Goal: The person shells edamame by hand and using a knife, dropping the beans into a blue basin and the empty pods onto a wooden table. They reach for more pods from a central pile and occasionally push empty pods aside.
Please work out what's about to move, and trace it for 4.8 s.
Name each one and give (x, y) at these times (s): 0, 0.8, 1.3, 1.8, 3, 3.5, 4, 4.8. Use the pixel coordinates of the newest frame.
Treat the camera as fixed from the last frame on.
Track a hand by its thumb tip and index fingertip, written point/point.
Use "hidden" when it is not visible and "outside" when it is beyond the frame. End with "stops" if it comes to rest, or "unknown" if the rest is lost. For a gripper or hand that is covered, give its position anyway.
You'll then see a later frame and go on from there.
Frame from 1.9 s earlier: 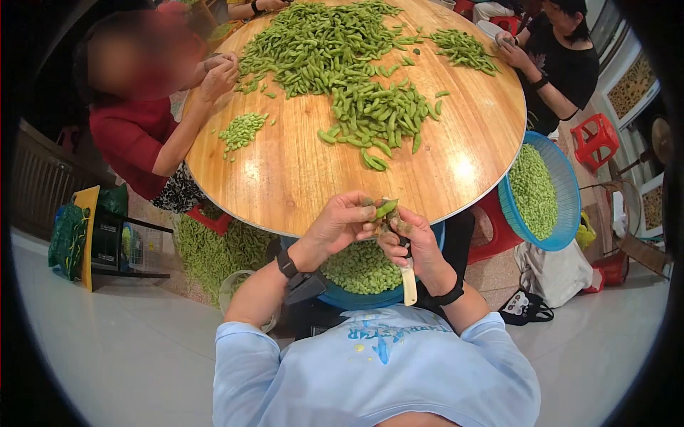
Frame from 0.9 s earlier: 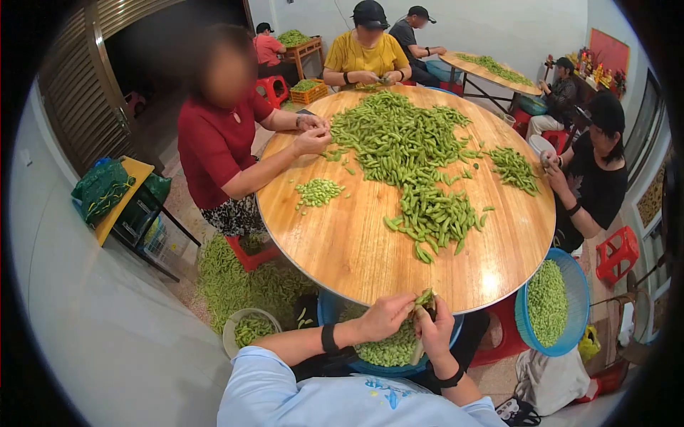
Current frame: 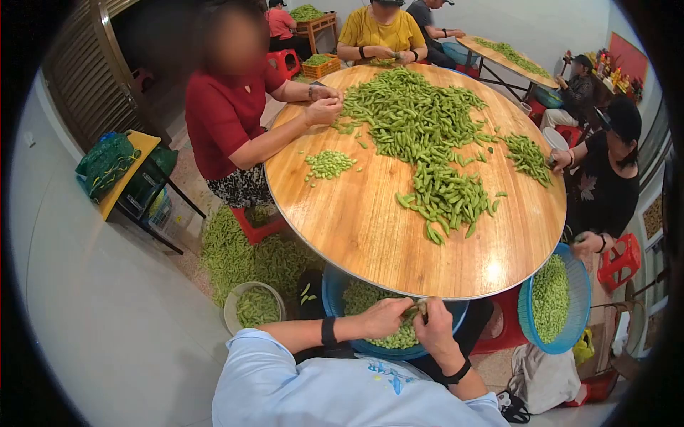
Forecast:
small knife with black and cream handle: (423, 313) (416, 317) (426, 332) (404, 334) (429, 318) (426, 321) (430, 323) (439, 302)
green edamame pod: (413, 310) (393, 296) (372, 258) (425, 309) hidden hidden hidden hidden
green edamame pod: (402, 201) (402, 201) (402, 201) (402, 201) (426, 268) (420, 274) (425, 273) (428, 281)
left hand: (401, 316)/(413, 307) (386, 286)/(392, 283) (369, 245)/(375, 243) (424, 294)/(431, 287) (421, 271)/(423, 266) (413, 280)/(418, 270) (421, 277)/(425, 268) (420, 283)/(421, 278)
right hand: (420, 315)/(424, 305) (407, 318)/(410, 308) (420, 309)/(418, 306) (410, 304)/(410, 293) (438, 282)/(428, 269) (435, 284)/(425, 271) (438, 283)/(430, 274) (430, 288)/(440, 272)

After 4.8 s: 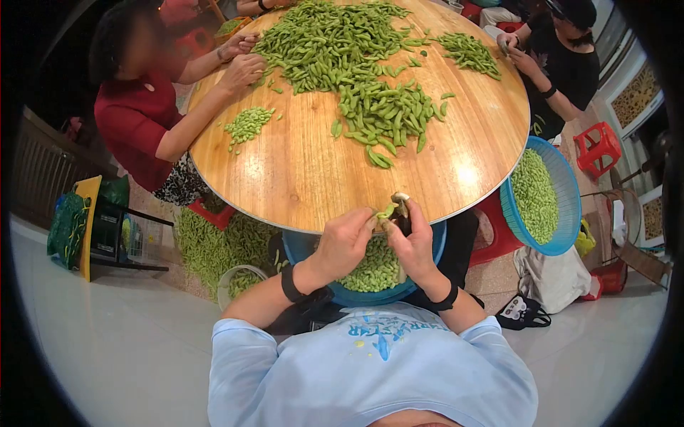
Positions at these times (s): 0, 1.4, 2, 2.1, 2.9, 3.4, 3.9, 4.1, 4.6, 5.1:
small knife with black and cream handle: (403, 237) (415, 260) (406, 271) (405, 271) (407, 239) (410, 258) (423, 255) (431, 224) (448, 193) (412, 274)
green edamame pod: (386, 213) (388, 235) (385, 227) (385, 227) (385, 232) (381, 240) (388, 251) (365, 246) hidden hidden
left hand: (372, 221)/(372, 215) (386, 238)/(392, 232) (381, 231)/(383, 228) (381, 231)/(383, 228) (382, 233)/(385, 233) (381, 235)/(387, 236) (382, 256)/(391, 236) (359, 252)/(359, 245) (375, 169)/(382, 161) (378, 175)/(379, 163)
right hand: (387, 223)/(394, 201) (405, 236)/(399, 218) (400, 239)/(385, 221) (399, 241)/(385, 222) (394, 238)/(395, 222) (394, 238)/(394, 233) (408, 250)/(407, 239) (422, 224)/(426, 210) (448, 196)/(451, 189) (398, 236)/(389, 244)

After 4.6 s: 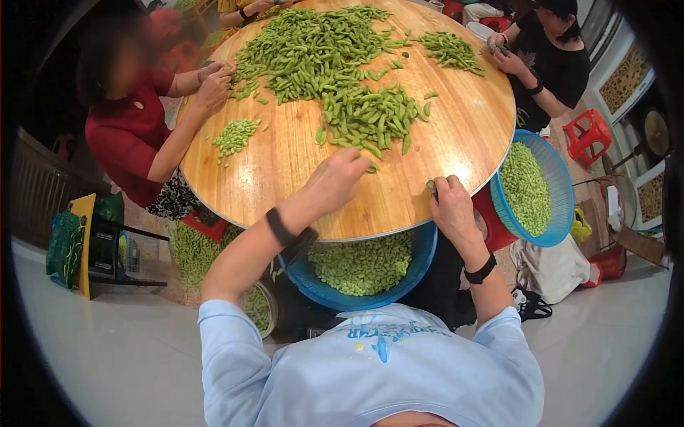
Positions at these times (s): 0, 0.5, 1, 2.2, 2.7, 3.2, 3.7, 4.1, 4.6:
small knife with black and cream handle: (435, 193) (403, 276) (389, 295) (405, 267) (401, 270) (400, 272) (399, 258) (396, 237) (390, 247)
green edamame pod: (371, 168) (366, 173) (375, 182) (387, 208) (385, 213) (382, 213) (378, 228) (377, 233) (367, 245)
left hand: (360, 174)/(366, 166) (364, 180)/(364, 168) (364, 184)/(366, 172) (380, 216)/(383, 214) (374, 220)/(378, 217) (370, 225)/(372, 215) (371, 233)/(372, 234) (371, 238)/(370, 251) (353, 252)/(353, 247)
right hand: (435, 196)/(438, 188) (386, 239)/(378, 247) (380, 251)/(363, 256) (404, 223)/(388, 216) (396, 225)/(381, 217) (394, 221)/(381, 212) (388, 226)/(382, 220) (387, 235)/(386, 222) (377, 252)/(378, 242)

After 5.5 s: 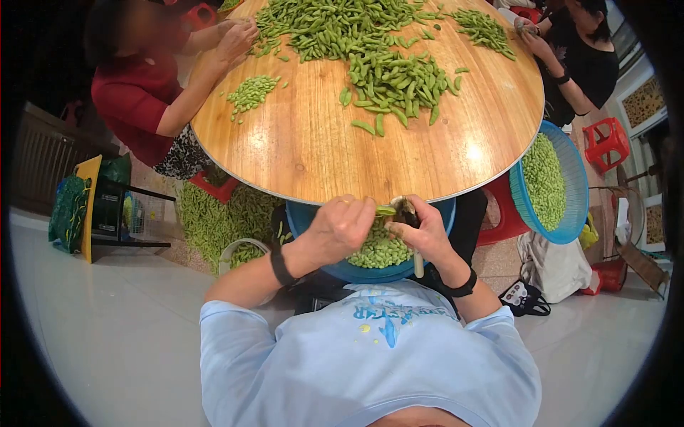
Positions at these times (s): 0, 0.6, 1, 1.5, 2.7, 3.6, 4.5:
small knife with black and cream handle: (416, 243) (408, 269) (409, 262) (408, 247) (408, 251) (415, 222) (415, 260)
green edamame pod: (363, 126) (367, 127) (356, 137) (382, 175) (389, 201) (394, 211) hidden
left hand: (361, 218)/(366, 208) (345, 141)/(356, 131) (354, 140)/(355, 132) (379, 178)/(380, 174) (387, 204)/(387, 198) (390, 213)/(391, 213) (381, 137)/(383, 130)
right hand: (392, 221)/(393, 212) (399, 226)/(388, 229) (402, 220)/(389, 223) (408, 203)/(397, 185) (400, 218)/(388, 192) (400, 222)/(398, 203) (413, 218)/(398, 210)

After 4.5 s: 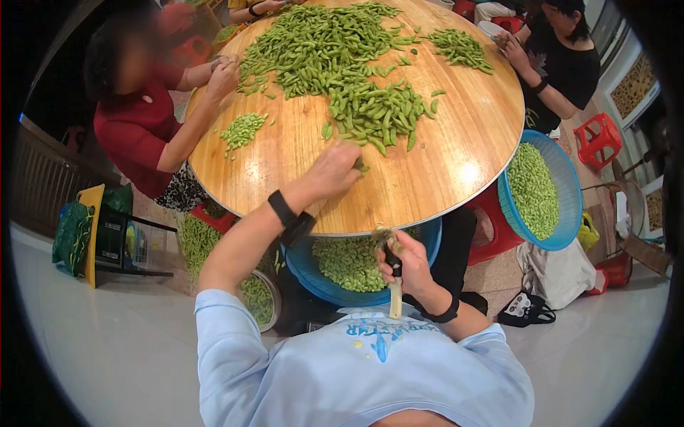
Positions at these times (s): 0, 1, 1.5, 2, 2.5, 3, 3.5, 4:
small knife with black and cream handle: (397, 281) (400, 271) (398, 278) (396, 265) (397, 237) (400, 237) (386, 239) (384, 247)
green edamame pod: (360, 164) (383, 221) (377, 220) (377, 224) (375, 231) (367, 230) (362, 238) (367, 243)
left hand: (359, 168)/(360, 161) (372, 219)/(380, 218) (367, 225)/(366, 216) (369, 224)/(366, 232) (366, 243)/(374, 232) (359, 241)/(362, 234) (359, 249)/(360, 222) (360, 254)/(370, 224)
right hand: (392, 241)/(377, 235) (394, 231)/(379, 219) (392, 228)/(382, 227) (390, 226)/(382, 223) (382, 237)/(385, 221) (387, 243)/(387, 229) (373, 247)/(374, 235) (377, 252)/(376, 240)

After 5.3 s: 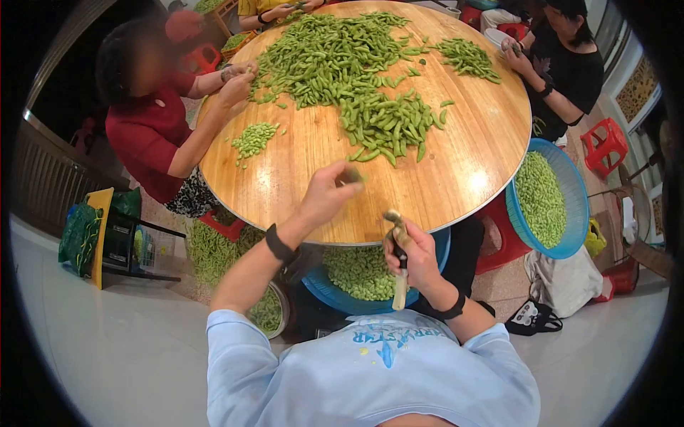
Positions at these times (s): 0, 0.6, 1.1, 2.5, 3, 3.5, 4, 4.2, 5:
small knife with black and cream handle: (402, 271) (391, 271) (390, 247) (398, 259) (399, 264) (400, 274) (399, 242) (394, 245) (391, 259)
green edamame pod: (351, 176) (374, 221) (373, 233) hidden hidden hidden hidden hidden hidden
green edamame pod: hidden (345, 163) (345, 163) (380, 211) (376, 219) (376, 224) (381, 231) (379, 236) hidden
left hand: (358, 184)/(354, 178) (371, 225)/(364, 206) (371, 229)/(369, 212) (372, 216)/(377, 208) (365, 216)/(374, 214) (372, 231)/(372, 218) (375, 235)/(382, 232) (371, 239)/(375, 238) (297, 297)/(294, 296)
right hand: (398, 231)/(386, 219) (385, 235)/(375, 212) (381, 243)/(376, 218) (394, 222)/(382, 202) (393, 227)/(378, 209) (394, 230)/(378, 222) (384, 236)/(391, 216) (385, 244)/(391, 225) (388, 259)/(387, 250)

